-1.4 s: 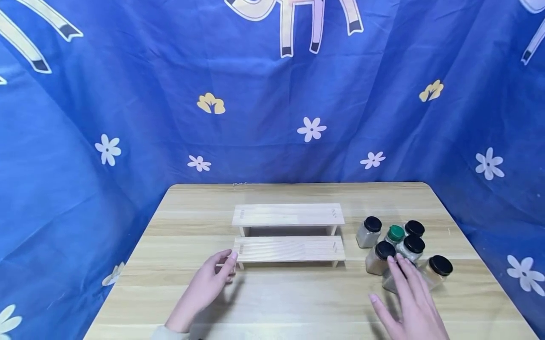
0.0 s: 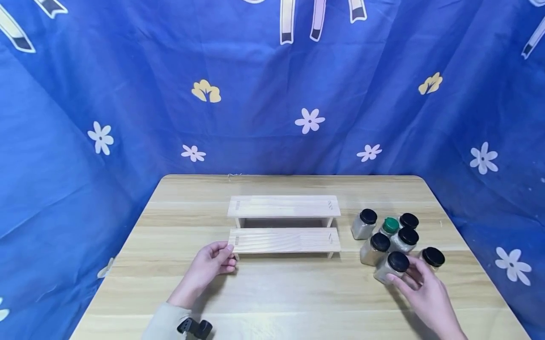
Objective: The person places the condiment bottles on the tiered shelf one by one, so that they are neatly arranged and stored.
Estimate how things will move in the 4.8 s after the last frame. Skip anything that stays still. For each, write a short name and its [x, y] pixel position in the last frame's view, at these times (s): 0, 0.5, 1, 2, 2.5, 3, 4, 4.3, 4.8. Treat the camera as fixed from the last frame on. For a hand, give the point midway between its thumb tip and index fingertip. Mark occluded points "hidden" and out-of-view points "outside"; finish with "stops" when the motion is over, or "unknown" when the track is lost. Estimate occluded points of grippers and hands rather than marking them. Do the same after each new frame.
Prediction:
black-lidded jar of gray powder: [392, 268] [382, 270] [329, 230] [251, 192] stops
right hand: [381, 269] [371, 269] [318, 231] [236, 191] [235, 191] [279, 200] [378, 244] [371, 246] [360, 247]

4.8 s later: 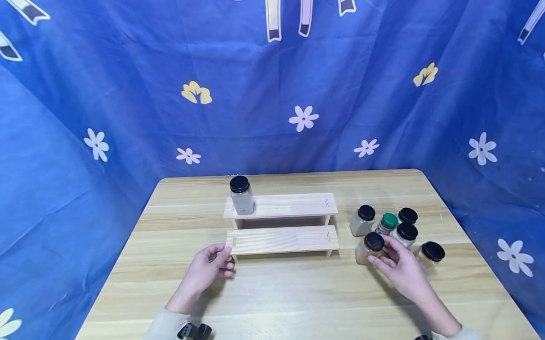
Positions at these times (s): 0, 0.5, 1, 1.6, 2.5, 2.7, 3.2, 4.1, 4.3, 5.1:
black-lidded jar of brown spice: [369, 248] [369, 242] [322, 210] [277, 195] [273, 194] stops
right hand: [359, 247] [358, 241] [310, 210] [262, 193] [265, 192] [279, 199] [326, 223] [439, 244] [428, 249] [418, 262]

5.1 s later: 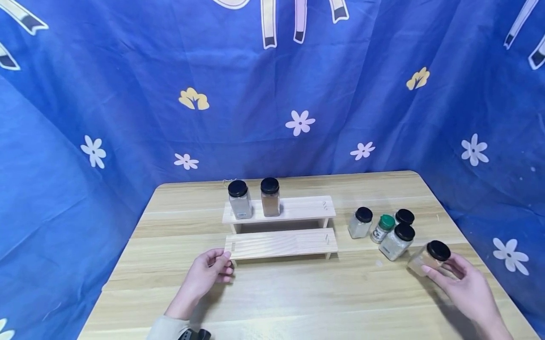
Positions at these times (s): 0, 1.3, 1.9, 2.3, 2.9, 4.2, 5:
black-lidded jar of tan spice: [428, 259] [308, 197] [298, 196] stops
large black-lidded jar of white seasoning: [397, 242] [397, 242] [397, 242] [397, 242] [397, 242] [398, 243] [367, 217]
right hand: [416, 262] [295, 199] [285, 198] [297, 198] [377, 210] [388, 243] [357, 215]

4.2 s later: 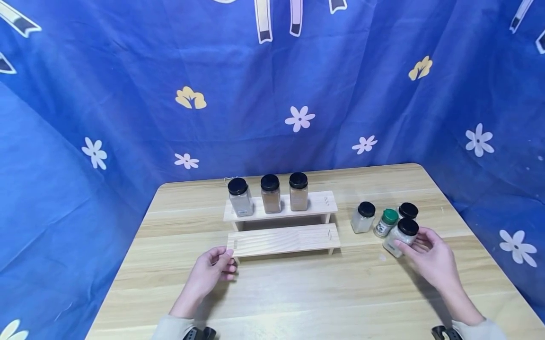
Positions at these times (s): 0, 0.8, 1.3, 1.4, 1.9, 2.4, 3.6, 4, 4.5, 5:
large black-lidded jar of white seasoning: [400, 237] [368, 210] [332, 191] [329, 190] [324, 188] stops
black-lidded jar of pale greenish powder: [405, 213] [405, 213] [405, 213] [405, 213] [405, 213] [405, 213] [406, 219] [410, 220] [420, 195] [346, 213]
right hand: [391, 237] [357, 209] [319, 189] [316, 188] [311, 185] [344, 185] [393, 220] [400, 220] [412, 198] [339, 214]

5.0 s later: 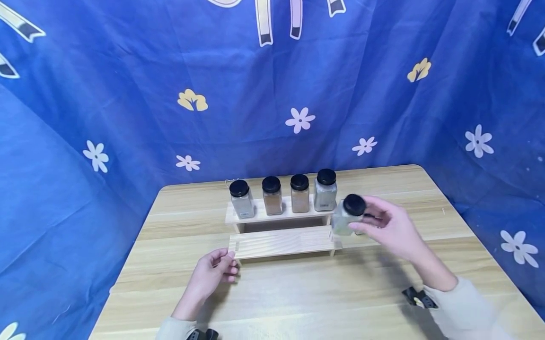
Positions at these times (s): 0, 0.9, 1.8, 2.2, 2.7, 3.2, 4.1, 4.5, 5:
black-lidded jar of pale greenish powder: [347, 214] [253, 237] stops
small green-capped spice bottle: [388, 225] [388, 225] [388, 225] [388, 225] [387, 224] [387, 224] [379, 210] [314, 226] [287, 230]
right hand: [340, 215] [239, 236] [258, 235] [297, 232] [361, 214] [372, 219] [363, 213] [298, 228] [269, 232]

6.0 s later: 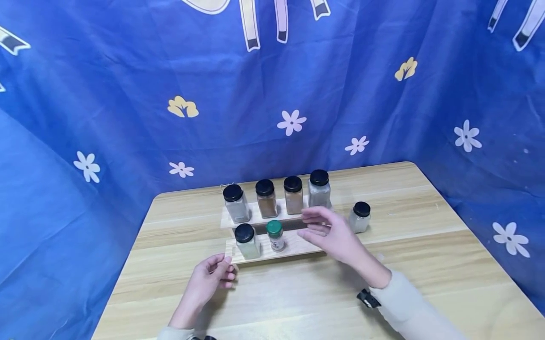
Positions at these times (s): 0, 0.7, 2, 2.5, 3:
black-lidded jar of off-white powder: [359, 217] [359, 217] [362, 220] [348, 220] [315, 231]
right hand: [287, 224] [355, 210] [348, 220] [332, 220] [298, 230]

